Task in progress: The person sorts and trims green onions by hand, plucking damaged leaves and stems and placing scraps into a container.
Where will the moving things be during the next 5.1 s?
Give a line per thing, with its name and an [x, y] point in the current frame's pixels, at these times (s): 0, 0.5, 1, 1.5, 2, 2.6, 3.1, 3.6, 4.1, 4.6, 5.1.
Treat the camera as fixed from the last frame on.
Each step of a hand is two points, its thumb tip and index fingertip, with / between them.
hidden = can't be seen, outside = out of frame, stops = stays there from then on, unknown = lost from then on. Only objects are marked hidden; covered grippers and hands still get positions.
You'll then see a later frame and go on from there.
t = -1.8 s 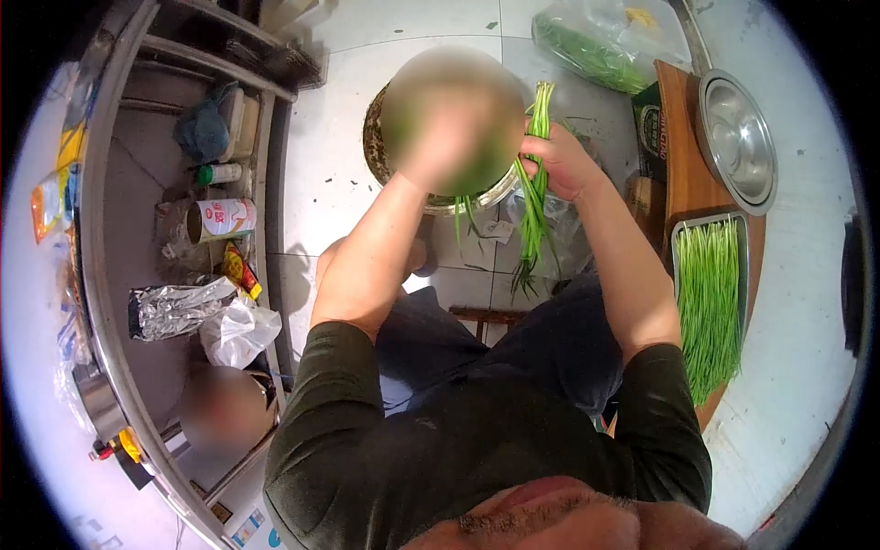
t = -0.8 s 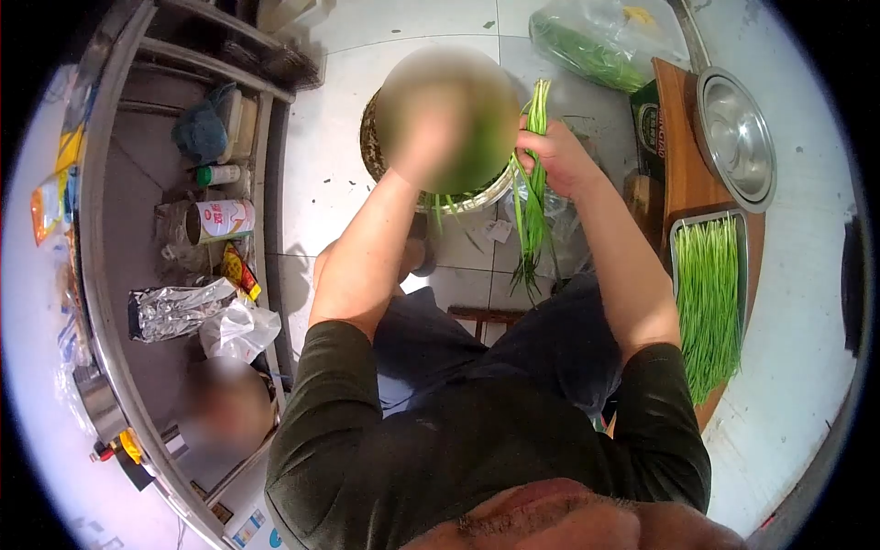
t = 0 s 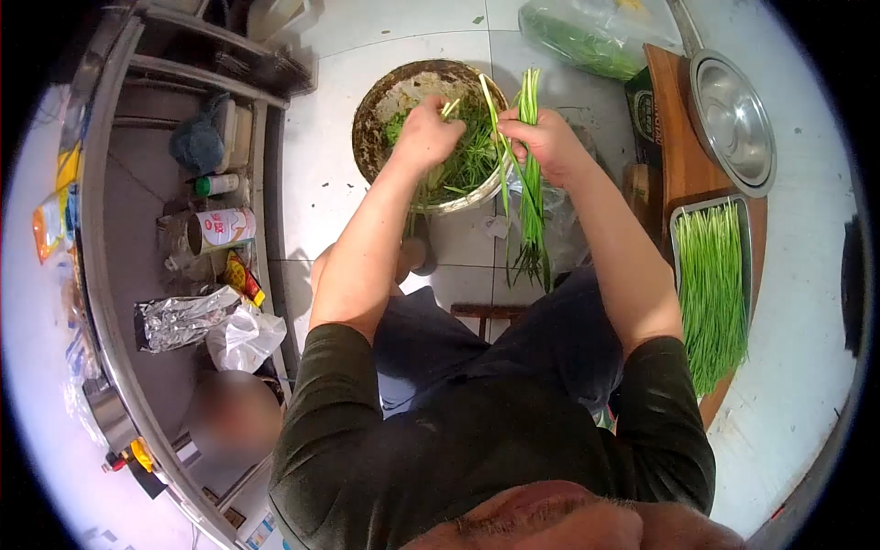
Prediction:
bunch of green onions: [531, 179] [534, 177] [527, 178] [517, 181] [550, 148] [530, 170] [534, 166] [528, 169] stops
bunch of green onions: [429, 165] [431, 162] [456, 159] [461, 158] [446, 152] [454, 162] [450, 163] [459, 163] [461, 165] [445, 159] [450, 166]
left hand: [461, 111]/[446, 118] [458, 105]/[451, 122] [484, 107]/[479, 121] [486, 109]/[486, 116] [458, 91]/[453, 101] [466, 102]/[465, 116] [458, 103]/[460, 110] [478, 114]/[476, 119] [479, 111]/[477, 121] [444, 93]/[447, 102] [458, 104]/[460, 114]
right hand: [501, 124]/[497, 126] [500, 124]/[496, 126] [492, 134]/[489, 132] [481, 136]/[479, 141] [523, 102]/[527, 105] [491, 134]/[498, 132] [495, 134]/[499, 131] [492, 128]/[494, 132] [491, 131]/[494, 139] [499, 130]/[493, 137] [497, 126]/[490, 132]

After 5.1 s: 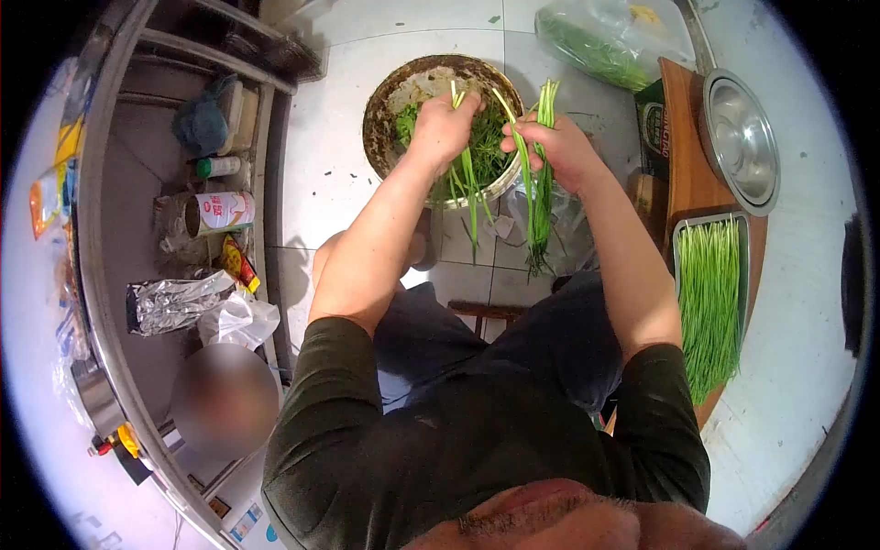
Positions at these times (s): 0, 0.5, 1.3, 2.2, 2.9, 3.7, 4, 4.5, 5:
bunch of green onions: [463, 162] [482, 165] [467, 160] [450, 161] [462, 168] [469, 164] [465, 164] stops
left hand: [477, 101]/[477, 111] [483, 96]/[489, 114] [496, 104]/[491, 114] [470, 97]/[464, 107] [494, 103]/[494, 114] [494, 105]/[492, 114] [491, 100]/[489, 112] [487, 101]/[490, 116] [498, 118]/[494, 124]
right hand: [516, 126]/[507, 132] [506, 135]/[502, 137] [528, 107]/[517, 118] [518, 125]/[512, 130] [511, 127]/[504, 135] [510, 125]/[514, 125] [512, 127]/[513, 127] [514, 121]/[511, 131] [512, 128]/[511, 128]

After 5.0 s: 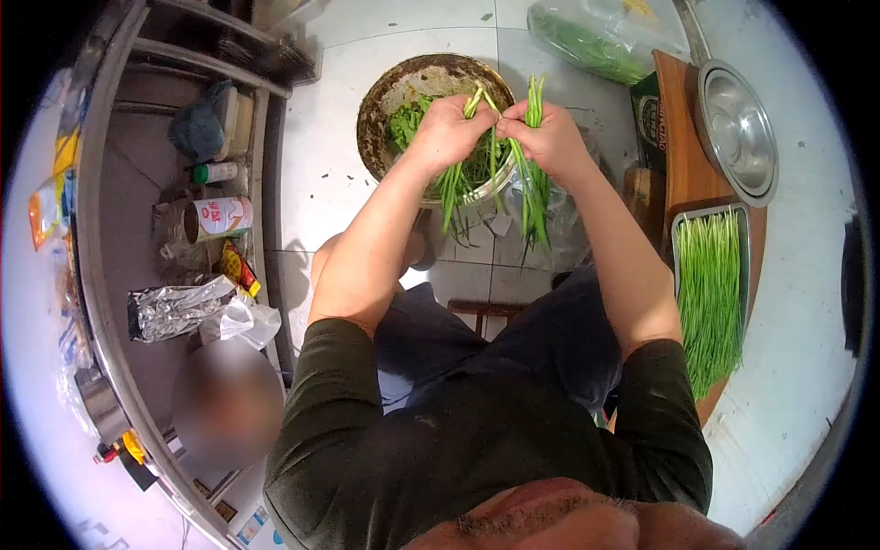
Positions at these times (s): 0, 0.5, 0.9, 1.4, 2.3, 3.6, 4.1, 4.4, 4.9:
bunch of green onions: [535, 168] [537, 170] [531, 168] [536, 171] [530, 171] [534, 173] [519, 166] [567, 147] [544, 164]
bunch of green onions: [452, 165] [435, 157] [459, 166] [456, 163] [464, 168] [463, 166] [457, 163] [452, 161] [458, 165]
left hand: [490, 116]/[486, 122] [449, 85]/[443, 96] [496, 109]/[497, 115] [477, 94]/[478, 105] [494, 102]/[493, 117] [505, 107]/[504, 112] [484, 100]/[479, 109] [475, 95]/[467, 105] [493, 105]/[494, 110]
right hand: [504, 125]/[503, 126] [510, 120]/[509, 123] [502, 128]/[499, 130] [502, 127]/[502, 134] [498, 129]/[495, 135] [497, 133]/[500, 127] [509, 102]/[493, 123] [540, 89]/[546, 95] [507, 118]/[511, 117]

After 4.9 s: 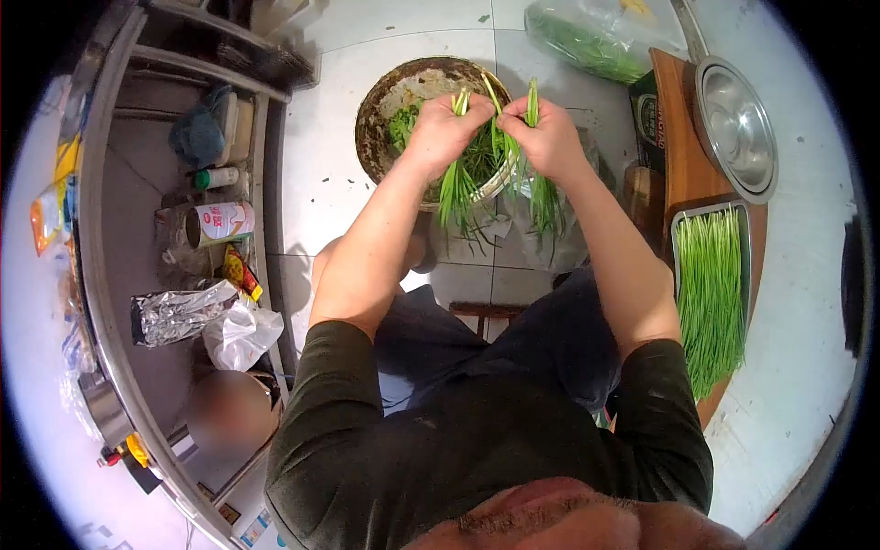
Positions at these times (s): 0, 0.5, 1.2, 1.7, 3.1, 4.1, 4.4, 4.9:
bunch of green onions: [455, 168] [449, 168] [455, 170] [452, 172] [444, 164] [452, 171] [441, 163] [438, 172]
left hand: [489, 108]/[490, 113] [477, 111]/[474, 120] [490, 112]/[489, 119] [483, 107]/[481, 120] [456, 93]/[458, 101] [482, 108]/[483, 119] [445, 91]/[447, 106] [468, 106]/[463, 110]
right hand: [503, 120]/[507, 118] [501, 126]/[505, 122] [499, 126]/[499, 129] [500, 127]/[499, 134] [502, 127]/[493, 135] [494, 126]/[493, 135] [497, 126]/[494, 137] [499, 123]/[496, 129]

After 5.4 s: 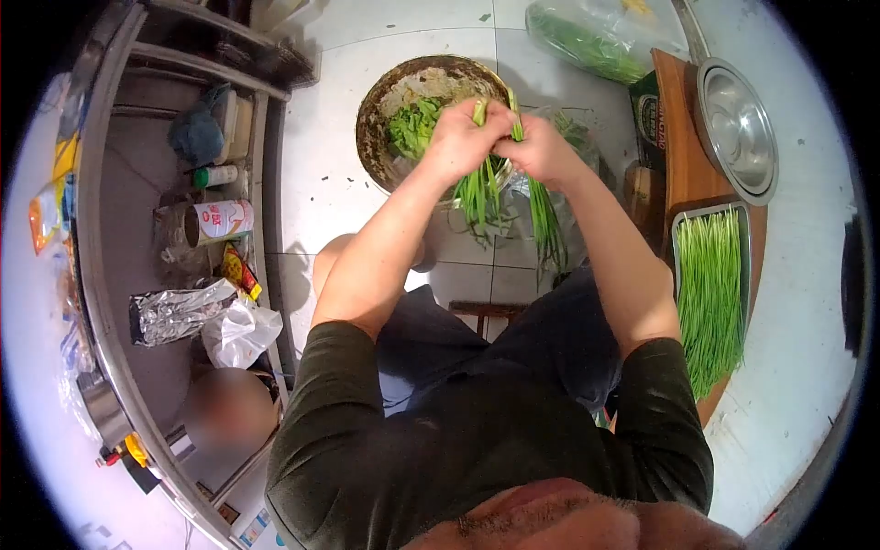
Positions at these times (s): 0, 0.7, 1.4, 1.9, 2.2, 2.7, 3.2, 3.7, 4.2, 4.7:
bunch of green onions: [533, 180] [542, 158] [544, 162] [539, 167] [541, 167] [541, 172] [532, 172] [534, 170] [533, 171] [540, 174]
bunch of green onions: [476, 172] [458, 164] [449, 162] [467, 171] [460, 170] [446, 160] [459, 169] [453, 168] [460, 169] [449, 164]
left hand: [511, 114]/[504, 123] [484, 102]/[480, 113] [457, 92]/[458, 100] [496, 110]/[497, 117] [485, 111]/[484, 119] [443, 84]/[446, 95] [483, 109]/[482, 118] [479, 108]/[474, 117] [491, 112]/[488, 119] [461, 92]/[461, 105]
right hand: [495, 147]/[495, 139] [506, 118]/[506, 123] [506, 127]/[508, 126] [499, 123]/[497, 126] [500, 125]/[501, 136] [504, 124]/[501, 136] [507, 118]/[495, 126] [509, 120]/[496, 127] [498, 127]/[496, 131] [500, 130]/[501, 143]

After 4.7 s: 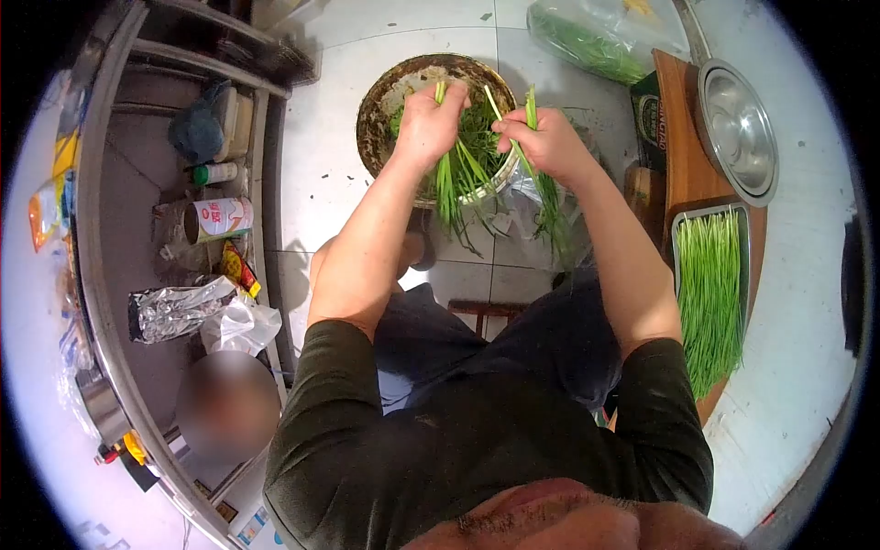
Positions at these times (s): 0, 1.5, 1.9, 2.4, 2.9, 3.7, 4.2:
bunch of green onions: [540, 173] [538, 176] [540, 174] [539, 176] [575, 177] [668, 172] [649, 185]
bunch of green onions: [450, 162] [452, 158] [452, 165] [451, 166] [438, 175] [519, 205] [520, 241]
left hand: [463, 91]/[462, 103] [441, 77]/[446, 90] [469, 100]/[466, 107] [470, 93]/[471, 105] [459, 103]/[456, 110] [528, 202]/[521, 197] [539, 205]/[534, 203]
right hand: [501, 129]/[502, 142] [497, 130]/[498, 145] [501, 128]/[500, 140] [498, 133]/[499, 145] [547, 117]/[547, 128] [666, 125]/[656, 128] [641, 130]/[634, 140]

